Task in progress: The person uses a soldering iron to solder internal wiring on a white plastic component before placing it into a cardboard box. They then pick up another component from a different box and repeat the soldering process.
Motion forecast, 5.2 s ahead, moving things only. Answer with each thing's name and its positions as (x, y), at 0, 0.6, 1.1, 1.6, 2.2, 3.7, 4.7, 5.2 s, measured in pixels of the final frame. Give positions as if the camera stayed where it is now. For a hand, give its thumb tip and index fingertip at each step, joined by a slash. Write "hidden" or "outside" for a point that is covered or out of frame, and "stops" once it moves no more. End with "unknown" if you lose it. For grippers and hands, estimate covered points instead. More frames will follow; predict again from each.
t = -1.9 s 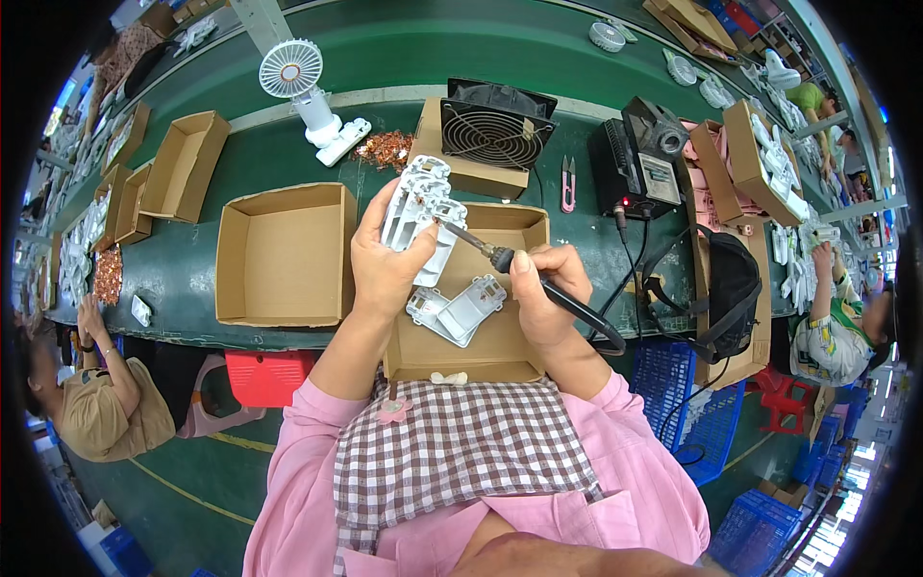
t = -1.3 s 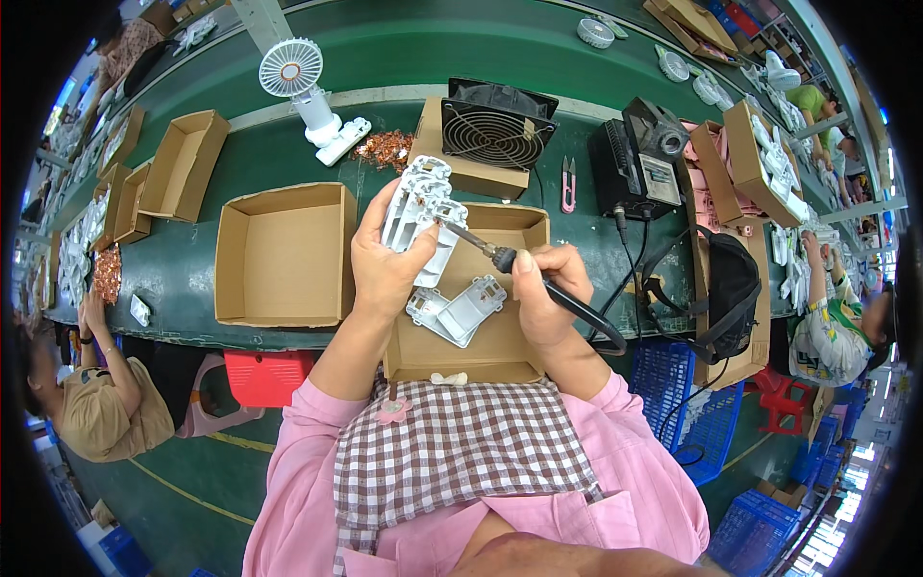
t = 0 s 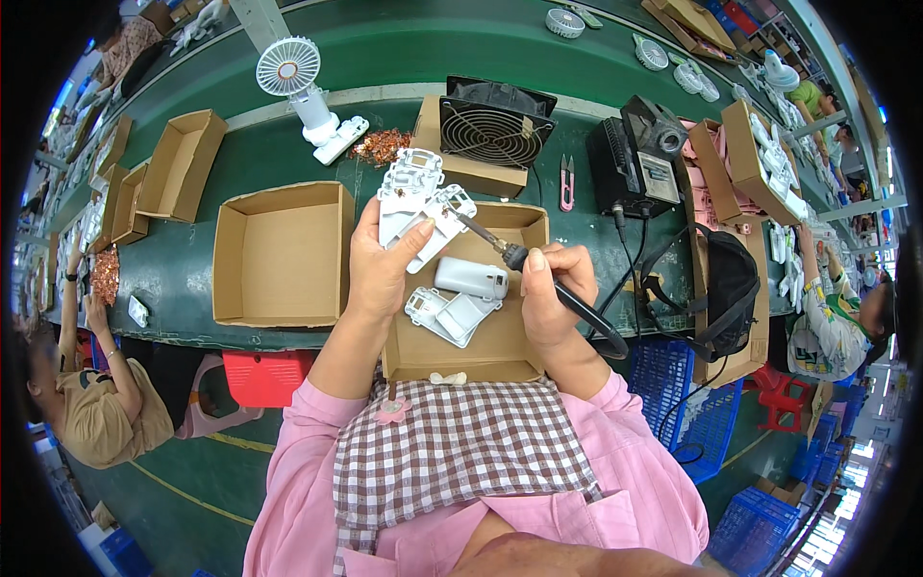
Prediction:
first stack of white plastic housings: (417, 205) (411, 202) (410, 202) (414, 205) (416, 206) hidden (438, 219) (434, 208)

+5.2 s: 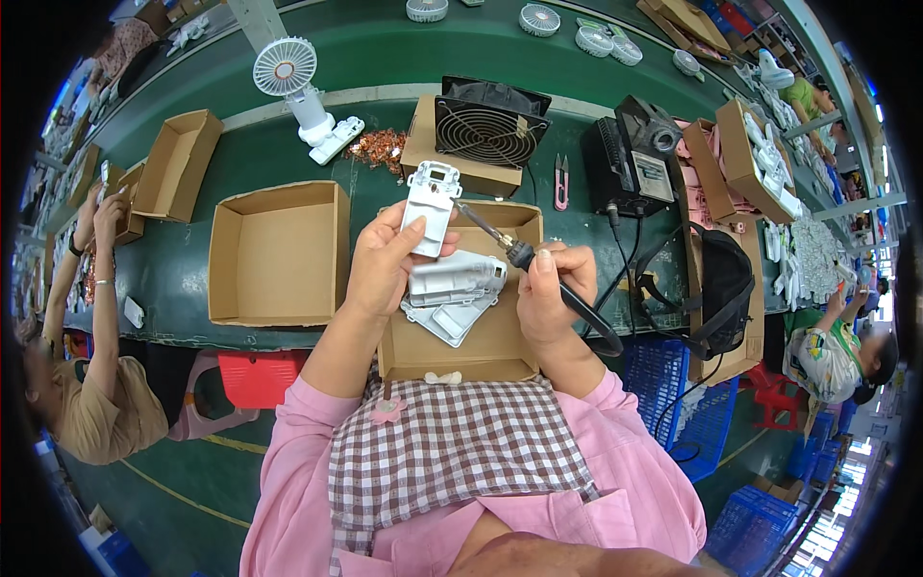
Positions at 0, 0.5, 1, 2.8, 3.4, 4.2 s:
black soldering iron: (528, 261) (510, 262) (507, 261) (508, 258) (629, 237) (688, 188)
first stack of white plastic housings: (430, 208) (424, 227) (426, 228) (430, 232) (422, 236) (422, 236)
left hand: (423, 220)/(436, 204) (427, 218)/(433, 213) (428, 220)/(432, 216) (434, 229)/(440, 218) (385, 309)/(365, 280) (342, 320)/(330, 300)
right hand: (537, 255)/(546, 264) (512, 253)/(524, 262) (508, 252)/(522, 260) (511, 249)/(523, 258) (646, 229)/(642, 244) (674, 160)/(670, 161)

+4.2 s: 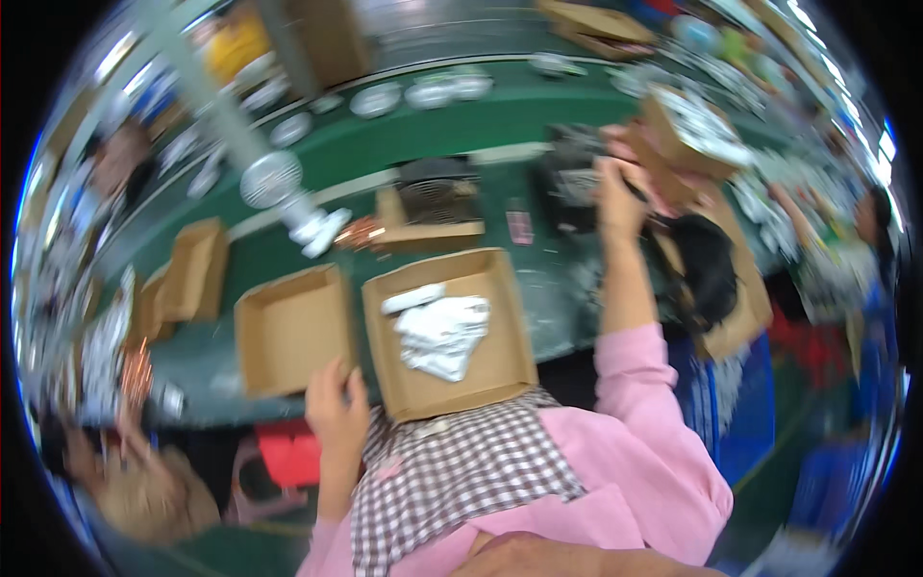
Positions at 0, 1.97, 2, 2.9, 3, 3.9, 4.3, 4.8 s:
cardboard box full of white housings: hidden (124, 314) (126, 313) (121, 315) (116, 314) (202, 363) (270, 341) (280, 315)
wide cardboard tray with a few white housings: (448, 335) (448, 335) (448, 335) (448, 335) (448, 335) (448, 335) (400, 324) (405, 319)
left hand: (354, 377)/(341, 361) (133, 330)/(126, 330) (133, 328)/(126, 329) (134, 334)/(133, 335) (129, 335)/(127, 336) (249, 428)/(245, 438) (305, 398)/(299, 406) (249, 357)/(244, 357)
right hand: (606, 164)/(605, 167) (280, 395)/(254, 362) (281, 395)/(254, 362) (278, 395)/(250, 363) (278, 394)/(250, 364) (351, 436)/(344, 409) (446, 315)/(449, 291) (499, 298)/(498, 262)

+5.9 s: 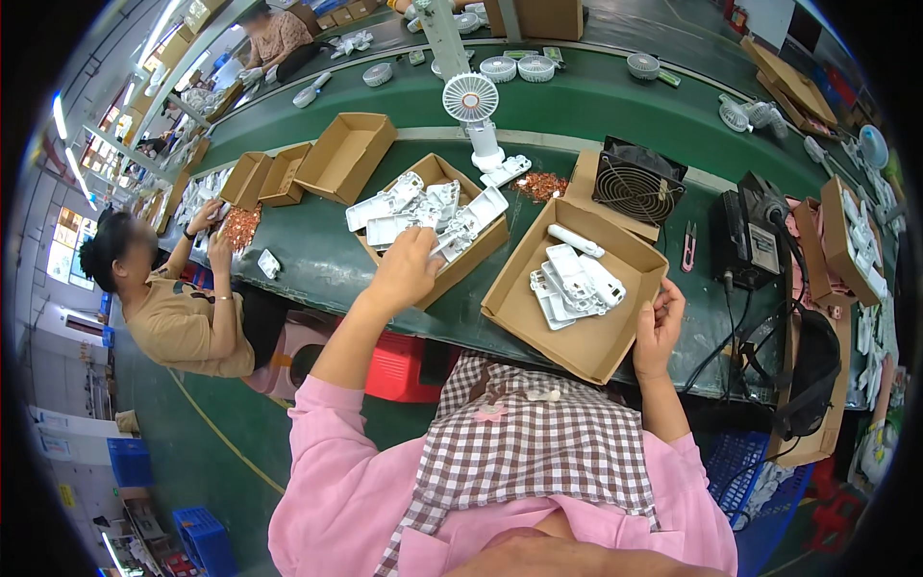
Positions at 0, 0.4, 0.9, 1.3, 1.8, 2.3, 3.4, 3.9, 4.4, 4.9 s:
black soldering iron: hidden hidden hidden hidden hidden hidden (782, 228) (656, 296) (645, 292) (641, 292)
second stack of white plastic housings: hidden (402, 235) (405, 247) (388, 239) (388, 234) (349, 213) (566, 239) stops
left hand: (437, 263)/(434, 242) (384, 249)/(387, 226) (383, 256)/(399, 217) (373, 253)/(378, 223) (374, 246)/(372, 219) (362, 228)/(360, 205) (583, 260)/(571, 226) (586, 258)/(557, 216) stops

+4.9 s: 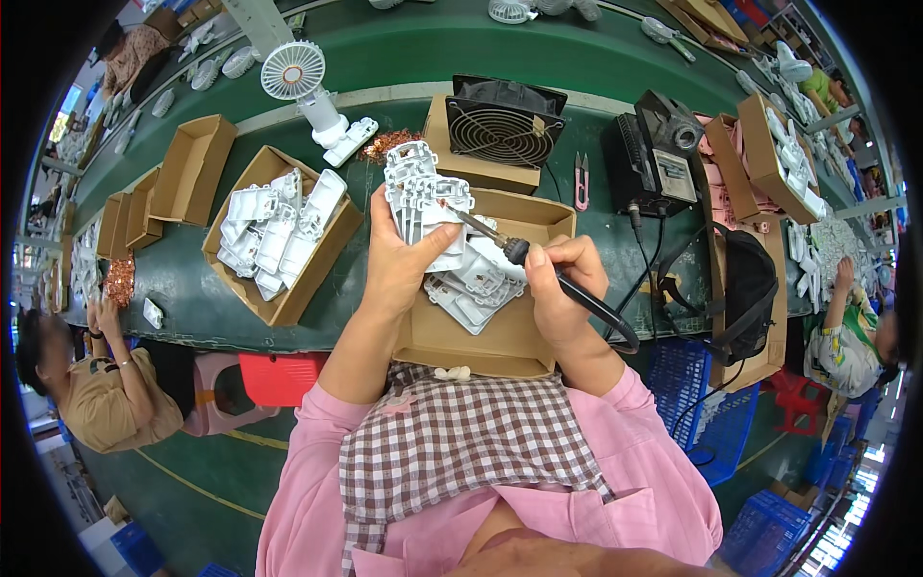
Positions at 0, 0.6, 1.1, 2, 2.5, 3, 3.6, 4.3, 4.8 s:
left hand: (456, 226)/(411, 180) (457, 227)/(412, 181) (460, 230)/(416, 183) (452, 227)/(413, 183) (433, 220)/(415, 188) (436, 222)/(415, 189) (441, 227)/(420, 190) (453, 230)/(419, 185) (435, 223)/(415, 187)
right hand: (528, 253)/(544, 257) (529, 252)/(544, 257) (528, 252)/(543, 257) (547, 259)/(554, 260) (520, 255)/(532, 259) (519, 253)/(530, 258) (521, 251)/(530, 258) (544, 252)/(550, 261) (516, 251)/(528, 258)

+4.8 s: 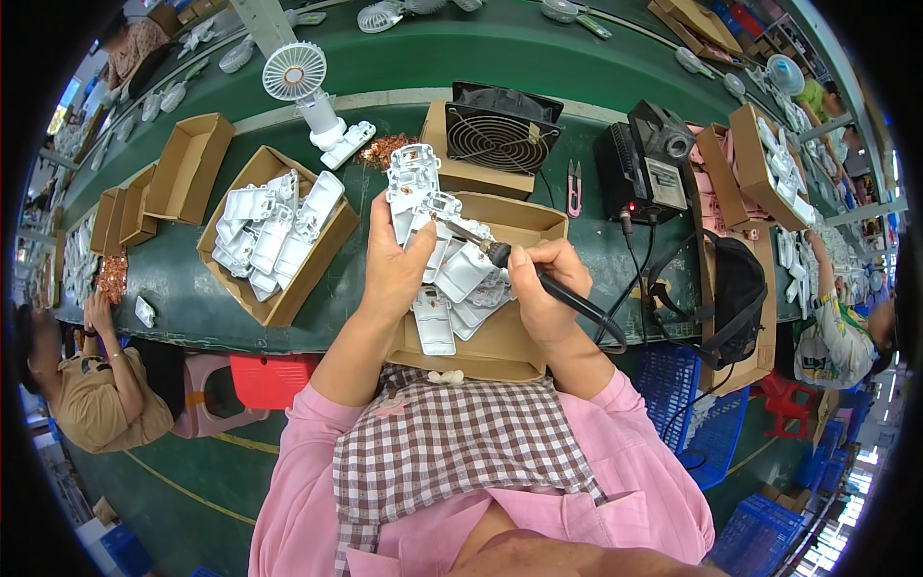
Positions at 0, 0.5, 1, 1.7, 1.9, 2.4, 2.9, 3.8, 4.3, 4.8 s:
black soldering iron: (511, 261) (510, 262) (512, 259) (530, 261) (522, 262) (517, 262) (514, 261) (515, 258) (540, 265) (521, 260)
second stack of white plastic housings: (418, 202) (418, 202) (423, 205) (423, 202) (436, 208) (441, 213) (441, 213) (445, 216) (453, 227) (440, 221)
left hand: (431, 227)/(412, 191) (431, 226)/(410, 192) (435, 230)/(414, 193) (443, 232)/(429, 198) (431, 216)/(439, 204) (438, 221)/(434, 211) (439, 221)/(434, 213) (445, 226)/(439, 219) (454, 231)/(447, 216) (441, 214)/(451, 214)
right hand: (511, 255)/(522, 263) (510, 253)/(520, 261) (511, 253)/(522, 261) (539, 255)/(545, 264) (525, 259)/(535, 263) (517, 254)/(528, 262) (515, 254)/(526, 262) (514, 252)/(525, 258) (550, 263)/(555, 265) (520, 256)/(530, 261)

